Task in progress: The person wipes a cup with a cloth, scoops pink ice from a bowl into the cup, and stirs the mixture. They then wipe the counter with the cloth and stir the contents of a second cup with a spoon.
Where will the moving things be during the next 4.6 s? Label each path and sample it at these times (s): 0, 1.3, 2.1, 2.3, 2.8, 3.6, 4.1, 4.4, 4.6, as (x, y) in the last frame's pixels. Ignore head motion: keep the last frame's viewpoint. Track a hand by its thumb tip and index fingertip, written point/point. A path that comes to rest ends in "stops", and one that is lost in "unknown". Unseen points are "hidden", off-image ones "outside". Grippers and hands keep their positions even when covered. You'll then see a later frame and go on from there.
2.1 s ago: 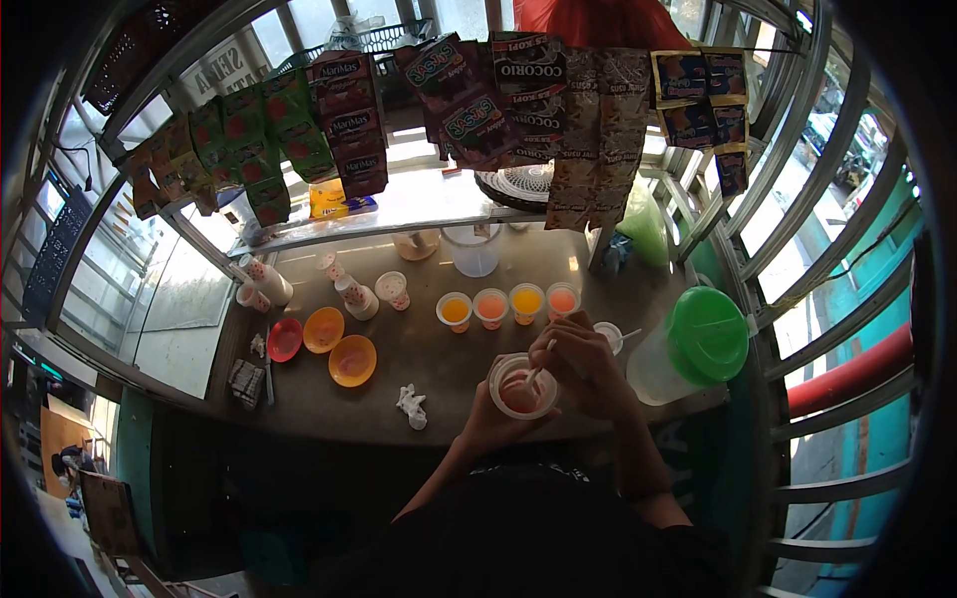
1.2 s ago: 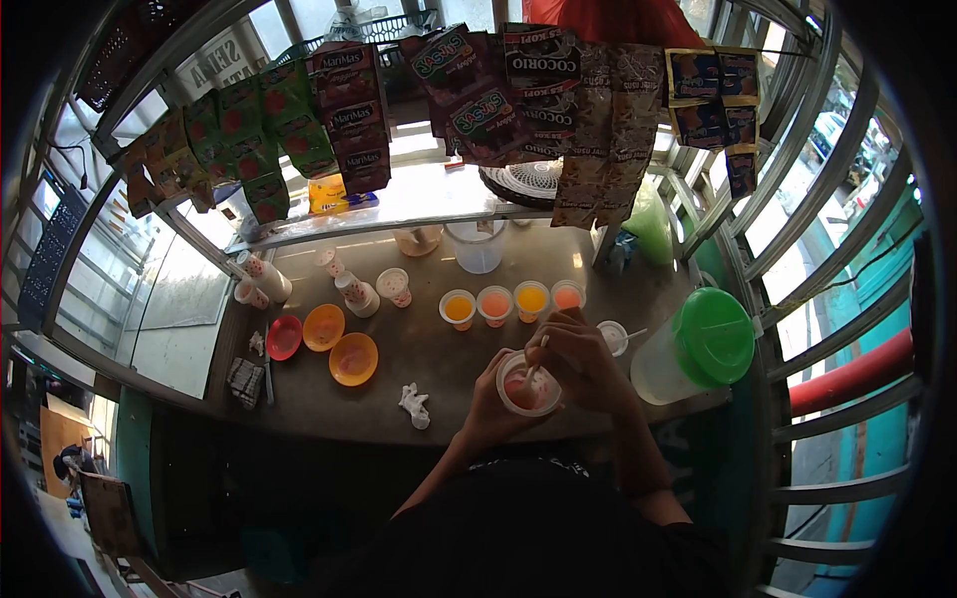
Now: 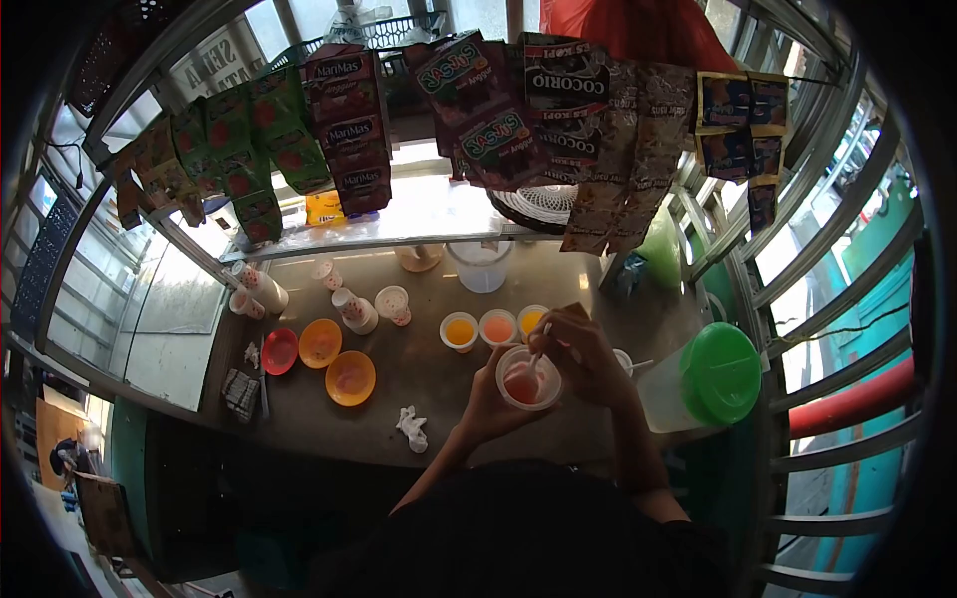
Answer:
plastic cup of pink drink: (528, 378) (537, 356) (528, 360) (526, 363) (519, 359) stops
white plastic spoon: (535, 359) (557, 323) (551, 331) (549, 331) (543, 353) (560, 358) (556, 363) (548, 367) (526, 369)
left hand: (556, 404)/(530, 350) (554, 375)/(524, 316) (563, 382)/(527, 325) (557, 386)/(530, 331) (545, 367)/(517, 324) (534, 362)/(507, 323) (532, 365)/(507, 327) stops
right hand: (538, 340)/(539, 346) (556, 327)/(558, 326) (560, 319)/(560, 323) (554, 333)/(555, 333) (544, 366)/(542, 355) (582, 360)/(578, 353) (565, 367)/(560, 360) (564, 379)/(563, 367) (534, 396)/(530, 378)

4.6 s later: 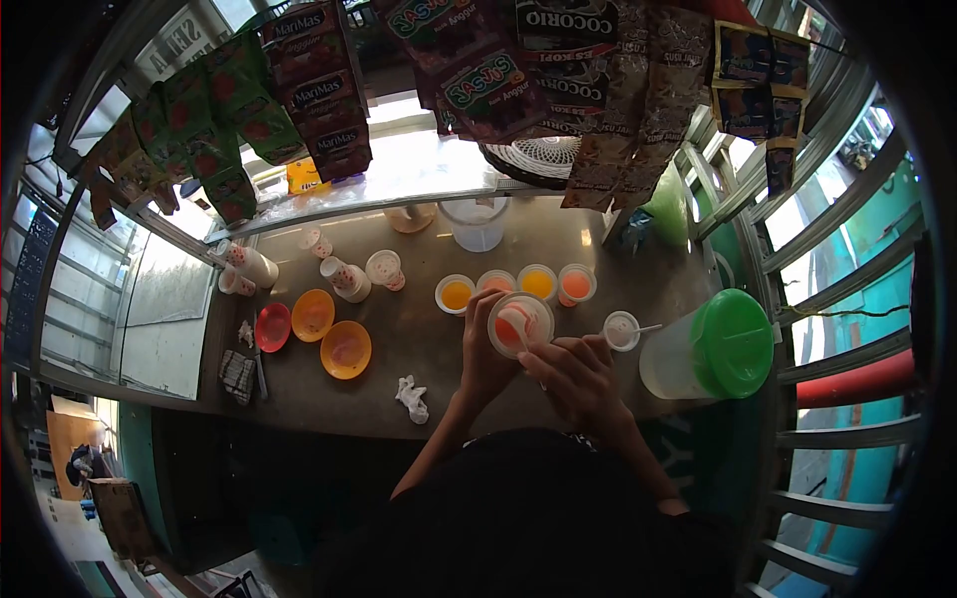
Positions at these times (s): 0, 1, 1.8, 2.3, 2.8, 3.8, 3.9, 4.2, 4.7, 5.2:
plastic cup of pink drink: (520, 324) (527, 333) (532, 335) (535, 336) (536, 338) (539, 339) (539, 337) (536, 337) (529, 329) (528, 329)
white plastic spoon: (528, 342) (548, 345) (549, 343) (541, 357) (553, 343) (543, 352) (539, 359) (543, 354) (529, 356) (540, 343)
right hand: (537, 372)/(533, 354) (556, 364)/(552, 349) (556, 361)/(556, 352) (555, 375)/(553, 364) (563, 362)/(559, 351) (555, 367)/(554, 353) (552, 379)/(550, 364) (558, 378)/(550, 363) (552, 386)/(538, 366) (552, 374)/(548, 359)

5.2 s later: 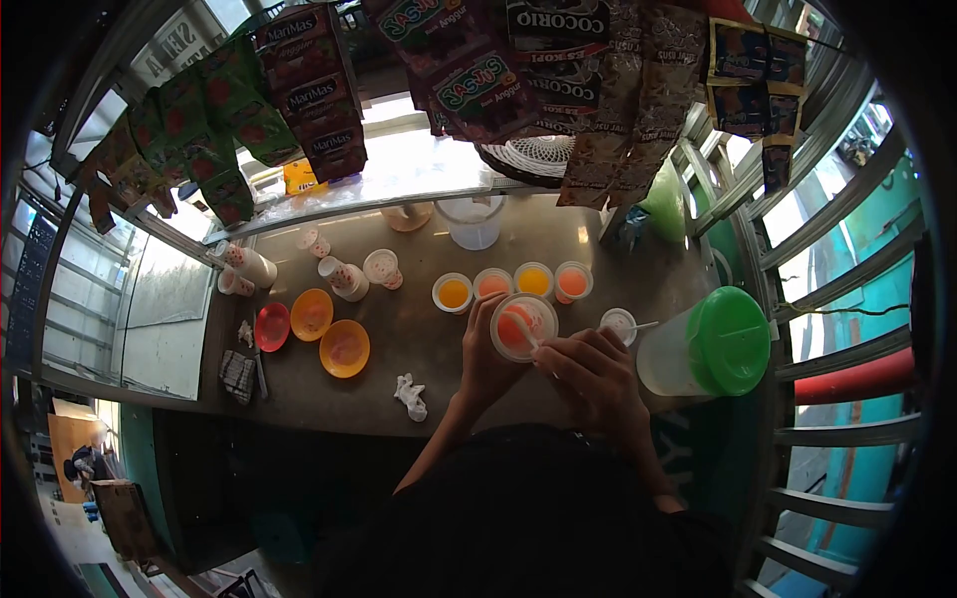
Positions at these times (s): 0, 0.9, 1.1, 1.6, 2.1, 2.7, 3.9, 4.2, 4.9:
white plastic spoon: (534, 342) (526, 343) (514, 351) (527, 347) (531, 335) (530, 334) (519, 350) stops
right hand: (546, 373)/(542, 358) (530, 362)/(526, 349) (527, 369)/(524, 355) (532, 354)/(531, 343) (534, 348)/(532, 340) (533, 349)/(533, 339) (532, 364)/(531, 351) (538, 358)/(539, 352) (532, 363)/(532, 355)

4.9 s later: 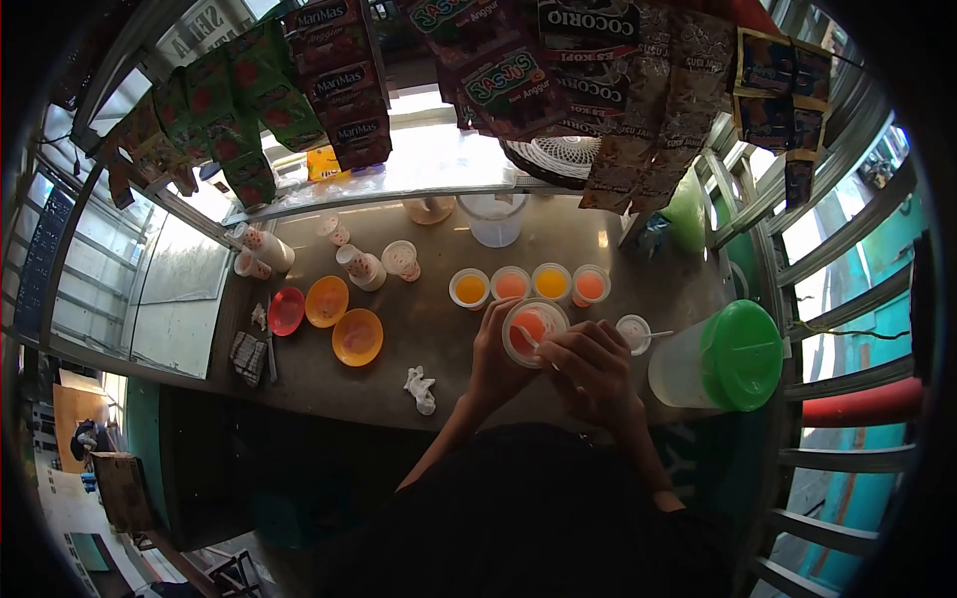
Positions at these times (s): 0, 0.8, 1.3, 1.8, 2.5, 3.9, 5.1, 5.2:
right hand: (545, 362)/(546, 354) (558, 345)/(559, 335) (558, 351)/(556, 336) (549, 356)/(552, 346) (552, 351)/(553, 342) (555, 354)/(555, 341) (554, 349)/(556, 337) (554, 346)/(554, 332)

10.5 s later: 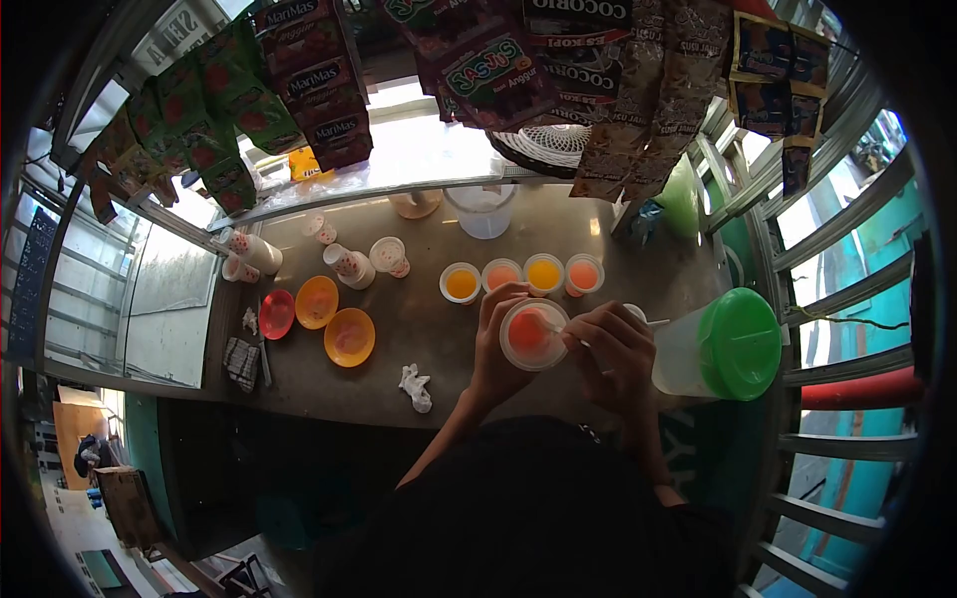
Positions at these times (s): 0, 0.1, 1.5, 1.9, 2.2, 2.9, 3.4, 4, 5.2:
plastic cup of pink drink: (535, 333) (534, 331) (542, 354) (578, 366) (579, 391) (552, 481) (493, 568) outside outside
white plastic spoon: (561, 333) (555, 340) (573, 358) (604, 386) (614, 410) (577, 510) outside outside outside
left hand: (557, 344)/(531, 301) (556, 344)/(533, 301) (564, 364)/(541, 324) (599, 383)/(564, 337) (601, 407)/(572, 365) (581, 500)/(557, 459) (519, 575)/(495, 554) outside/(487, 592) outside
right hand: (566, 339)/(571, 330) (563, 342)/(568, 334) (573, 363)/(579, 356) (608, 382)/(614, 378) (620, 407)/(626, 404) (585, 508)/(593, 508) outside outside outside

